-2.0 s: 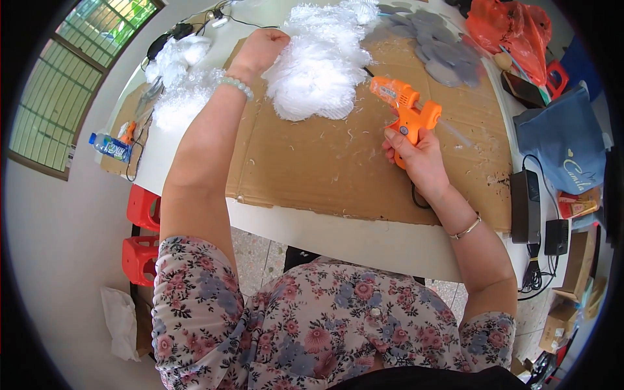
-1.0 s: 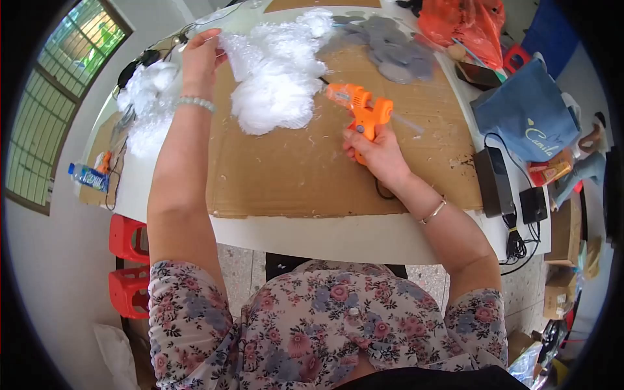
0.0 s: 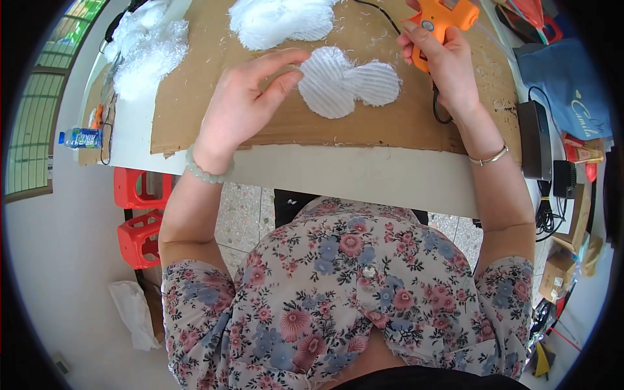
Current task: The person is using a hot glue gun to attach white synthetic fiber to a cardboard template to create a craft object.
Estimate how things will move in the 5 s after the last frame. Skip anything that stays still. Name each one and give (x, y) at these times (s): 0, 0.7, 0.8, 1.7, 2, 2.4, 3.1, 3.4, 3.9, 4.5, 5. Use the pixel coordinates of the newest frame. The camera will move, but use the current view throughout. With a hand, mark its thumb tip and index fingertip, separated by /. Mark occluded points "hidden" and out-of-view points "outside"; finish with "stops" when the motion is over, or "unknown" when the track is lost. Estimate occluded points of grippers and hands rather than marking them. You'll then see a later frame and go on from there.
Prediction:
orange hot glue gun: (439, 18) (367, 45) (366, 46) (388, 30) (416, 25) (397, 26) (422, 92) (422, 89) (447, 93) stops
white ribbed furry fabric cutout: (345, 83) (335, 80) (332, 80) (328, 88) (336, 76) (334, 79) (342, 92) stops
left hand: (301, 83)/(310, 62) (304, 60)/(302, 56) (299, 63)/(298, 54) (277, 100)/(280, 64) (347, 138)/(358, 98) (346, 153)/(368, 103) (231, 19)/(242, 13) (252, 25)/(262, 15) (298, 31)/(296, 10) (340, 61)/(336, 37) (333, 63)/(333, 50)
right hand: (410, 23)/(404, 15) (376, 64)/(375, 35) (377, 66)/(375, 36) (382, 60)/(388, 41) (390, 49)/(396, 38) (383, 54)/(392, 52) (450, 98)/(432, 72) (457, 109)/(435, 74) (412, 49)/(391, 25) (369, 58)/(362, 51) (391, 44)/(388, 39)

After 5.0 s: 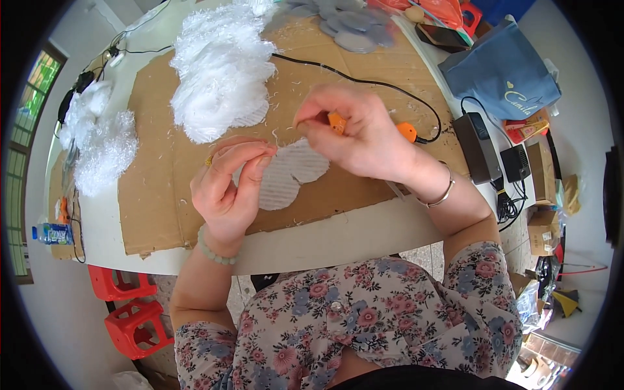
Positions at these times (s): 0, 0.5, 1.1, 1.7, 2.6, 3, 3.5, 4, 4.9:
clear plastic template: hidden hidden hidden (363, 28) (384, 2) (334, 88) (276, 133) (261, 116) (241, 118)
clear plastic template: hidden hidden hidden (363, 28) (384, 2) (334, 88) (281, 119) (275, 97) (298, 19)
left hand: (267, 153)/(265, 144) (249, 137)/(219, 102) (262, 144)/(250, 103) (264, 143)/(260, 107) (237, 133)/(238, 108) (252, 124)/(249, 103) (247, 132)/(272, 131) (222, 116)/(239, 112) (212, 117)/(219, 106)
right hand: (309, 123)/(306, 120) (378, 14)/(383, 1) (364, 20)/(370, 21) (376, 27)/(379, 27) outside (367, 42)/(359, 50) (297, 94)/(293, 102) (284, 76)/(279, 83) (324, 28)/(323, 13)

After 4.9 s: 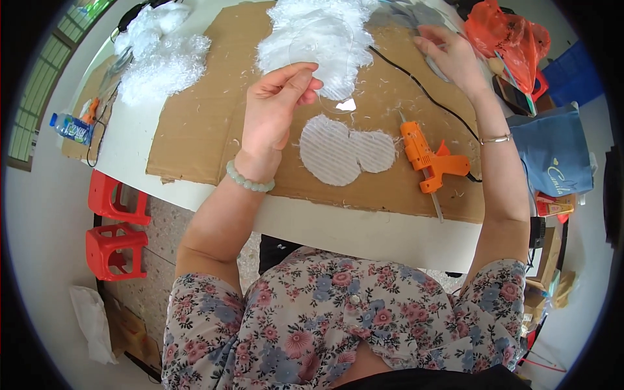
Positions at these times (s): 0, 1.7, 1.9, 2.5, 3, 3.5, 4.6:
orange hot glue gun: (429, 160) (429, 160) (429, 160) (429, 160) (429, 160) (429, 160) (408, 153)
clear plastic template: (331, 86) (349, 150) (348, 149) (344, 145) (337, 144) (345, 143) (339, 142)
left hand: (305, 71)/(313, 66) (313, 139)/(318, 117) (316, 140)/(323, 120) (308, 137)/(311, 107) (296, 135)/(304, 102) (321, 156)/(337, 144) (335, 188)/(342, 165)
right hand: (421, 46)/(424, 32) (402, 157)/(396, 145) (402, 163)/(385, 150) (386, 166)/(373, 153) (384, 165)/(369, 153) (380, 164)/(366, 152) (442, 166)/(425, 138)

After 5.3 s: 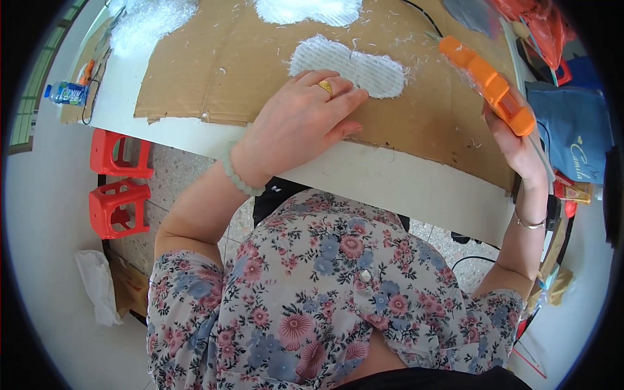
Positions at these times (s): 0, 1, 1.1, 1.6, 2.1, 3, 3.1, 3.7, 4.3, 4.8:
orange hot glue gun: (490, 86) (477, 88) (476, 71) (420, 48) (417, 48) (475, 92) (471, 92) (463, 86) (456, 77) (441, 68)
left hand: (353, 123)/(362, 96) (357, 131)/(363, 96) (363, 135)/(366, 97) (369, 136)/(369, 102) (365, 137)/(367, 103) (366, 136)/(367, 101) (366, 136)/(368, 101) (367, 137)/(370, 100) stops
right hand: (495, 112)/(486, 87) (478, 123)/(454, 97) (474, 106)/(448, 76) (418, 73)/(391, 57) (415, 72)/(390, 58) (475, 109)/(464, 94) (472, 109)/(461, 95) (461, 107)/(458, 96) (454, 99)/(454, 81) (442, 91)/(444, 76)

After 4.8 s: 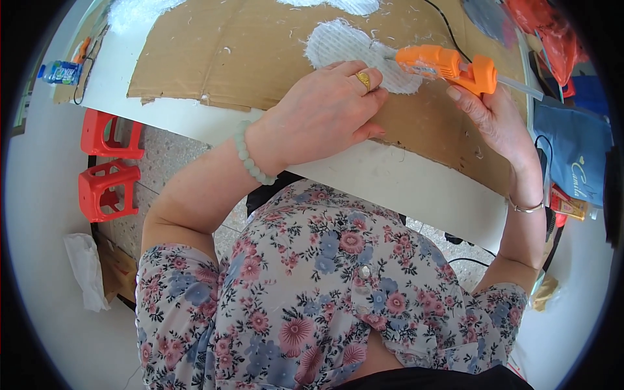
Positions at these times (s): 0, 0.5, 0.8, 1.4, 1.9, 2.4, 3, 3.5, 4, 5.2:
orange hot glue gun: (450, 67) (433, 52) (423, 44) (407, 31) (397, 29) (398, 27) (421, 29) (475, 40) (452, 50) (453, 50)
left hand: (368, 127)/(380, 96) (372, 130)/(382, 98) (377, 131)/(382, 97) (382, 132)/(381, 99) (384, 132)/(381, 99) (384, 132)/(381, 99) (382, 131)/(380, 99) (372, 125)/(387, 97) (370, 125)/(378, 95) (349, 52)/(346, 38)
right hand: (451, 91)/(453, 75) (436, 77)/(441, 62) (427, 67)/(433, 54) (409, 51)/(418, 43) (401, 53)/(411, 44) (400, 49)/(403, 43) (423, 50)/(426, 44) (476, 50)/(450, 55) (464, 52)/(428, 45) (457, 51)/(423, 47)

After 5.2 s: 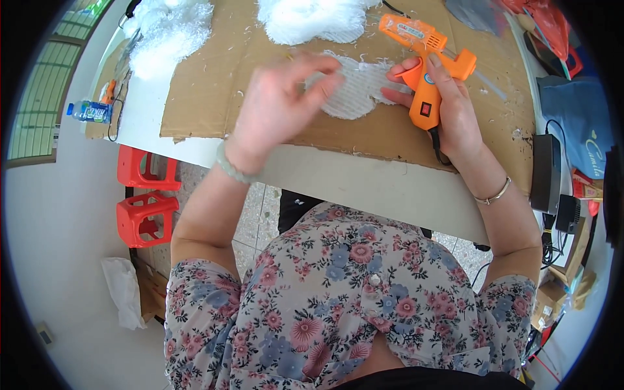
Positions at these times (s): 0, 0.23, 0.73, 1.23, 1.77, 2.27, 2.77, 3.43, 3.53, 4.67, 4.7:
orange hot glue gun: (432, 57) (432, 55) (431, 62) (435, 67) (429, 63) (428, 60) (423, 62) (433, 51) (438, 43) (434, 58) (434, 59)
white ribbed furry fabric cutout: (356, 86) (356, 86) (356, 86) (356, 86) (356, 86) (356, 86) (356, 86) (356, 86) (356, 86) (346, 71) (346, 71)
left hand: (336, 83)/(333, 70) (317, 44)/(314, 44) (333, 61)/(335, 60) (351, 78)/(358, 62) (350, 90)/(348, 78) (344, 75)/(347, 63) (353, 64)/(353, 64) (352, 79)/(355, 77) (350, 81)/(352, 77) (378, 112)/(384, 96) (378, 114)/(384, 98)
right hand: (435, 56)/(404, 61) (436, 57)/(405, 62) (436, 62)/(406, 69) (440, 69)/(410, 74) (435, 62)/(407, 72) (429, 58)/(404, 68) (423, 59)/(400, 64) (431, 54)/(407, 57) (436, 47)/(412, 48) (433, 53)/(414, 58) (432, 54)/(414, 59)

